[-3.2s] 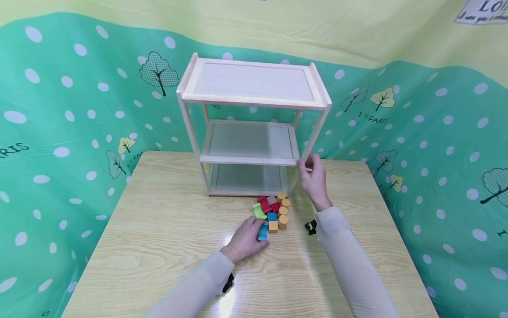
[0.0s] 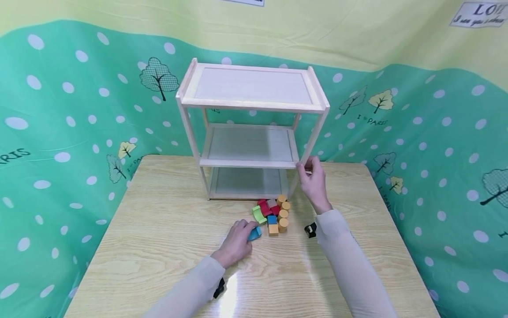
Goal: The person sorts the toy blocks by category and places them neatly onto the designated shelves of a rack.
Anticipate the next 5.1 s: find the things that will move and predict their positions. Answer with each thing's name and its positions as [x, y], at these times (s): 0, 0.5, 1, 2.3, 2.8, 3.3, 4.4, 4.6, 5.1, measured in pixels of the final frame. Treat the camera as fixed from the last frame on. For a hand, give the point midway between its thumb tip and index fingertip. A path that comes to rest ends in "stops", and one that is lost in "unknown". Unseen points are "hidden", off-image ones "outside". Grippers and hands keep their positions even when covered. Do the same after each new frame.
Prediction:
blue arch block: [255, 233] [251, 233] [246, 223] [251, 205] [256, 194] [258, 187] [274, 154] [276, 148] [285, 125]
left hand: [249, 235] [246, 234] [242, 223] [248, 205] [254, 195] [256, 189] [273, 152] [276, 147] [284, 123]

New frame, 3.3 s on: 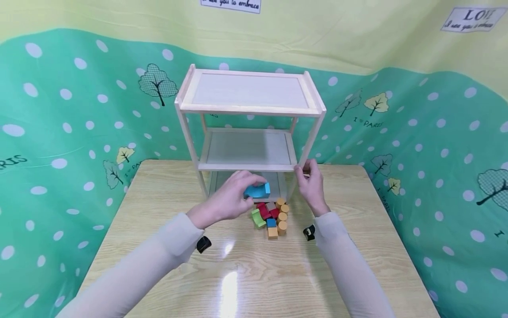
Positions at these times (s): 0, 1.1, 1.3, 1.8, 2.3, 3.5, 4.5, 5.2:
blue arch block: [257, 191] [272, 157] [274, 152] [282, 129] [287, 111] [296, 99] stops
left hand: [255, 192] [272, 155] [274, 150] [281, 127] [285, 109] [293, 95] [294, 95] [278, 95]

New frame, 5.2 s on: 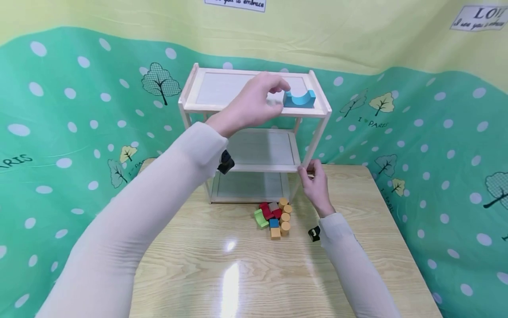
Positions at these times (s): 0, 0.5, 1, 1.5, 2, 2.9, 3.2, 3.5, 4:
left hand: [283, 95] [268, 112] [260, 140] [261, 170] [261, 187] [259, 205] [258, 209] stops

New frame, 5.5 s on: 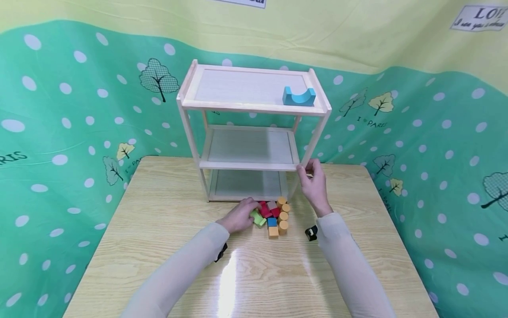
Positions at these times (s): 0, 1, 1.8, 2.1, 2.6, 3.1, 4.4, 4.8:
green arch block: [258, 218] [256, 221] [255, 222] [255, 222] [255, 223] [255, 225] [248, 219] [248, 213]
left hand: [254, 216] [247, 221] [251, 222] [251, 222] [250, 223] [250, 226] [244, 220] [244, 214]

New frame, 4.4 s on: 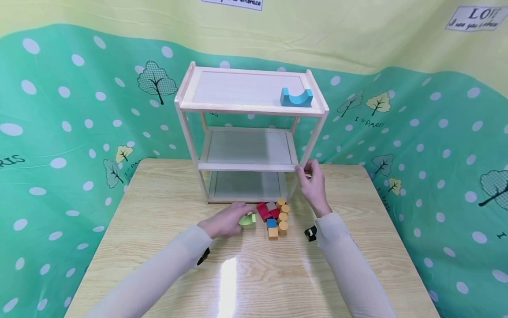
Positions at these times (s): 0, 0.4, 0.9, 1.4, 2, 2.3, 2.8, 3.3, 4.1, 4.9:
green arch block: [248, 220] [247, 214] [245, 207] [246, 200] [247, 193] [248, 188] [249, 182] [247, 170] [249, 129] [250, 103]
left hand: [243, 221] [243, 215] [242, 208] [242, 201] [244, 193] [245, 188] [244, 181] [243, 169] [248, 127] [248, 100]

